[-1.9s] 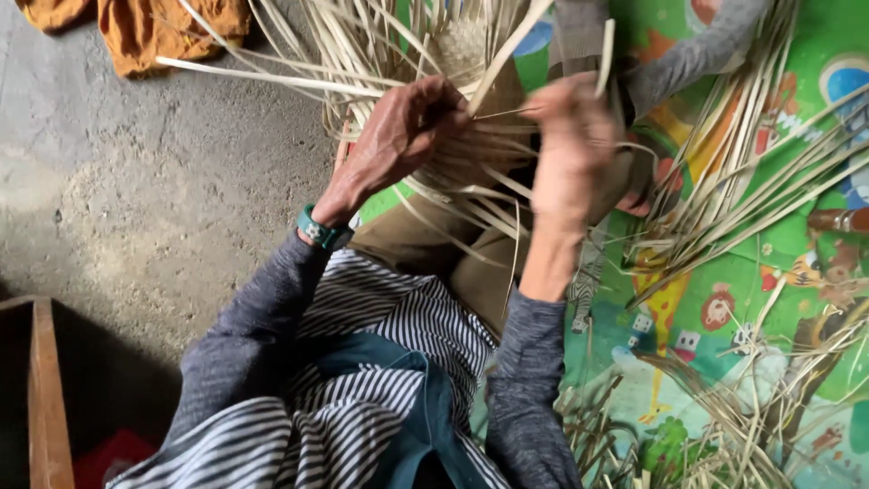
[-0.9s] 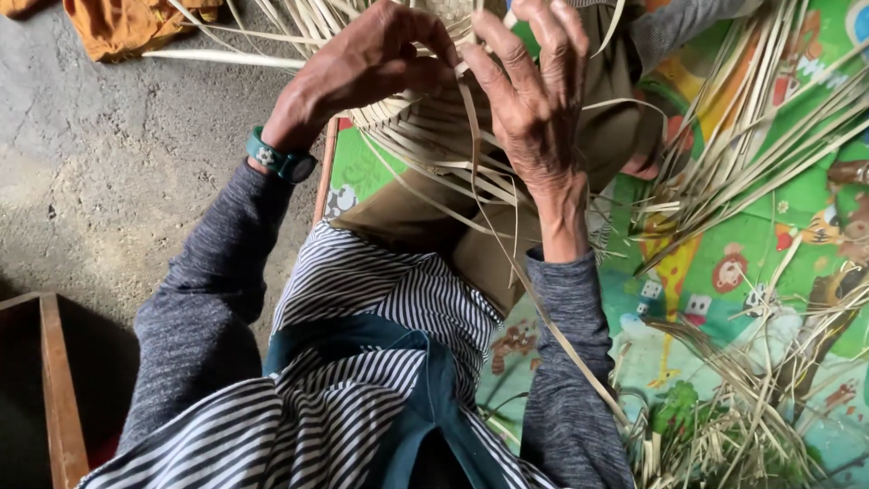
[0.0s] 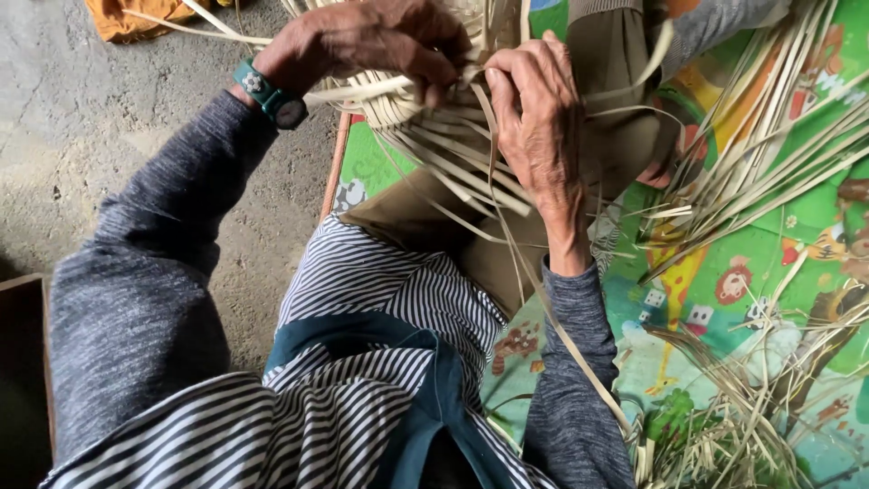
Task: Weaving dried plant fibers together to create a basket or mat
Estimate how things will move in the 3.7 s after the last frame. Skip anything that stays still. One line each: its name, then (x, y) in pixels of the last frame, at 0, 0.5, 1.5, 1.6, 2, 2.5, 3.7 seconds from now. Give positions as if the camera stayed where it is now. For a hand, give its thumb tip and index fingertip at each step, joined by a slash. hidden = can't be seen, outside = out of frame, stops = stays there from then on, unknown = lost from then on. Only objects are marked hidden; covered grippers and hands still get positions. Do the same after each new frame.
partly woven straw basket: (448, 65) (445, 63) (456, 56) (460, 58) (446, 51) (435, 38) (453, 67)
left hand: (449, 90)/(466, 88) (473, 90)/(452, 80) (478, 73)/(460, 91) (479, 71)/(461, 85) (461, 77)/(439, 84) (444, 81)/(433, 69) (445, 53)/(406, 74)
right hand: (496, 66)/(493, 72) (498, 71)/(501, 82) (653, 104)/(670, 111) (627, 102)/(676, 75) (451, 30)/(454, 31) unknown

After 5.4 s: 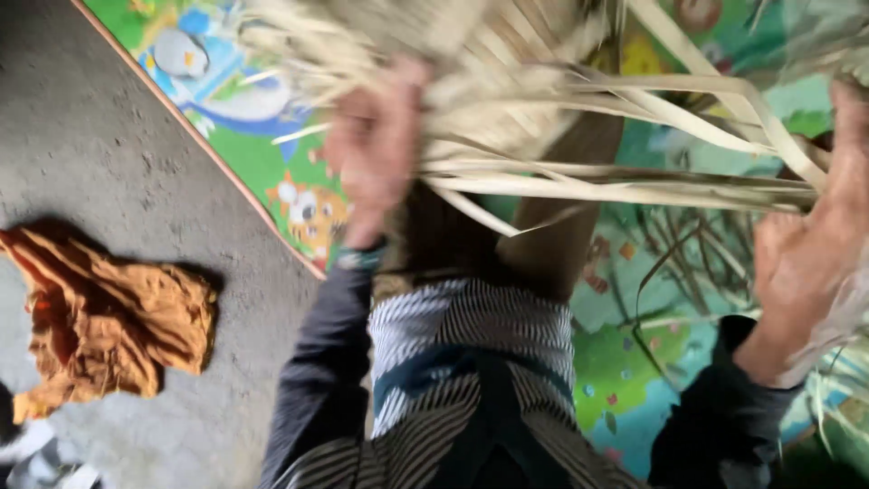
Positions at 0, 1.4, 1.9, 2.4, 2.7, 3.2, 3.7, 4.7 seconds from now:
partly woven straw basket: (468, 75) (486, 157) (478, 177) (465, 176) (459, 175) (460, 173) (472, 170) (466, 168)
left hand: (350, 101)/(359, 117) (467, 202)/(452, 209) (463, 230)/(453, 197) (393, 223)/(390, 215) (253, 219)/(236, 207) (425, 227)/(412, 200) (431, 204)/(434, 198) (436, 207)/(435, 198)
right hand: (787, 215)/(815, 103) (577, 196)/(578, 188) (487, 195)/(489, 180) (455, 190)/(468, 191) (455, 186)/(468, 188) (447, 189)/(456, 186) (436, 204)/(447, 182) (635, 166)/(585, 146)

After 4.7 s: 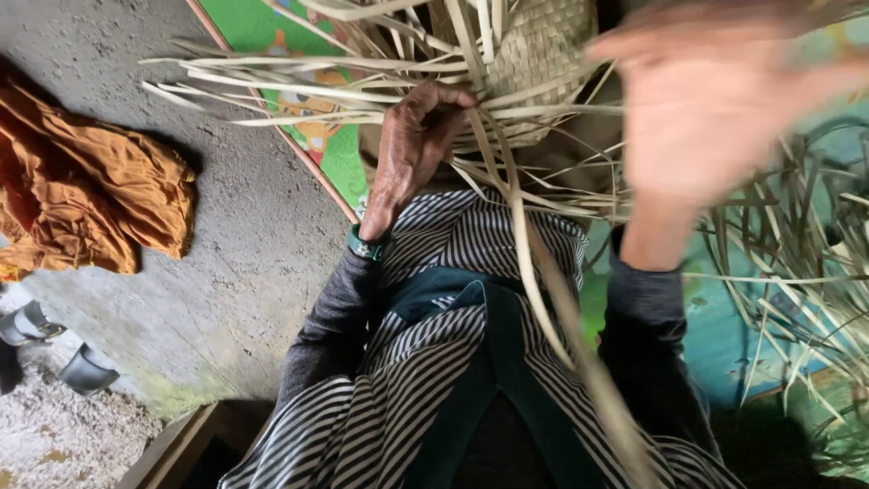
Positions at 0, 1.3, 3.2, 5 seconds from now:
partly woven straw basket: (523, 65) (519, 57) (511, 70) (513, 50)
left hand: (472, 114)/(474, 102) (458, 99)/(463, 100) (454, 98)/(445, 83) (467, 107)/(460, 96)
right hand: (777, 101)/(723, 58) (487, 78)/(505, 64) outside (451, 75)/(466, 72)

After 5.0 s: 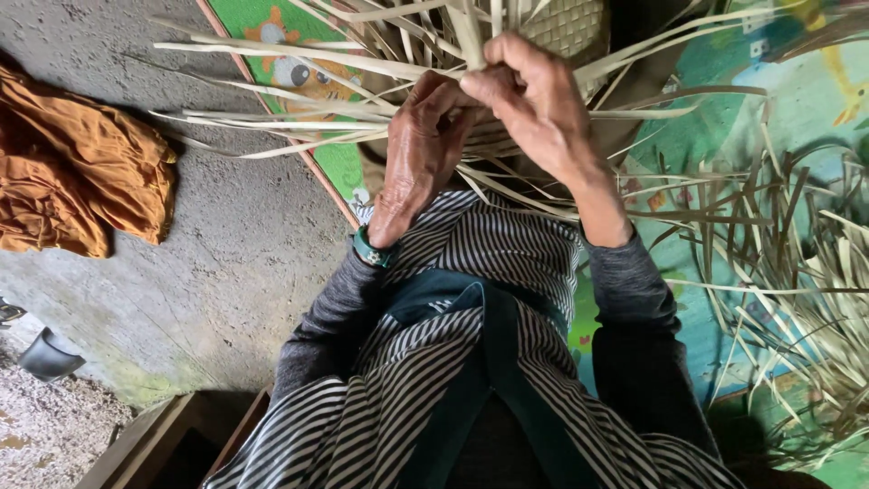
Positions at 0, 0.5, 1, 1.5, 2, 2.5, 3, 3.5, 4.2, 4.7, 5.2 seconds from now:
partly woven straw basket: (536, 54) (534, 56) (542, 56) (528, 61) (527, 65) (533, 69) (530, 70) (545, 44) (555, 49) (547, 42) (537, 54)
left hand: (482, 109)/(476, 97) (477, 103)/(483, 101) (484, 106)/(491, 94) (492, 112)/(481, 95) (495, 101)/(493, 97) (449, 156)/(468, 86) (478, 90)/(473, 94) (480, 102)/(491, 88) (495, 130)/(497, 130) (500, 134)/(507, 125) (492, 130)/(501, 110)
right hand: (472, 77)/(485, 74) outside (489, 112)/(486, 99) (517, 60)/(519, 70) (526, 80)/(533, 85) (649, 34)/(646, 36) (824, 7)/outside (472, 91)/(499, 57) (479, 114)/(498, 97) (531, 109)/(537, 93) (736, 89)/(721, 54)

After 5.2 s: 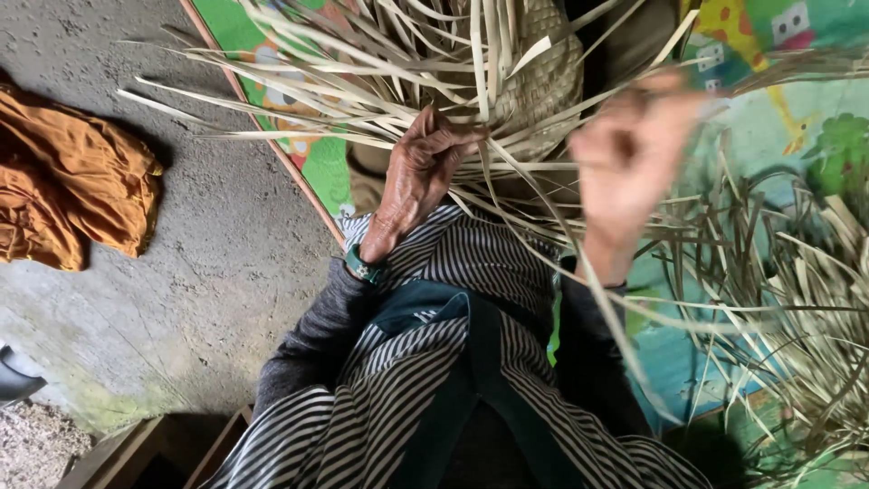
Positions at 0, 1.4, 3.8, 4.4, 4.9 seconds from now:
partly woven straw basket: (516, 79) (521, 86) (514, 88) (489, 66) (485, 78)
left hand: (476, 147)/(484, 128) (487, 149)/(482, 127) (470, 118)/(462, 144) (469, 135)/(476, 116) (469, 125)/(479, 116)
right hand: (690, 112)/(675, 81) (507, 99)/(502, 97) (789, 72)/(802, 59) (466, 121)/(485, 97) (807, 297)/(821, 287)

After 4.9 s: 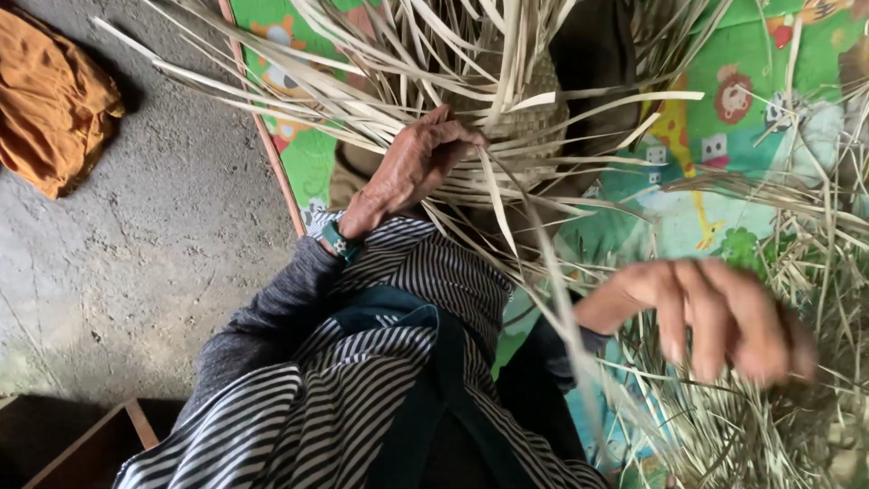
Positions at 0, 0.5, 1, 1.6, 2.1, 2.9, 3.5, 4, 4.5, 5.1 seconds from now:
left hand: (475, 146)/(487, 140) (475, 152)/(489, 147) (482, 157)/(478, 147) (466, 144)/(462, 162) (472, 141)/(473, 133) (473, 143)/(480, 141) (478, 145)/(480, 143) (467, 151)/(477, 146) (474, 146)/(487, 145) (491, 155)/(479, 148)
right hand: (726, 343)/(740, 332) (505, 141)/(487, 124) (504, 132)/(504, 134) (559, 141)/(564, 145) (605, 143)/(595, 128) (500, 135)/(488, 112) (559, 159)/(567, 137) (506, 146)/(504, 122) (512, 124)/(503, 112) (496, 136)/(513, 133)

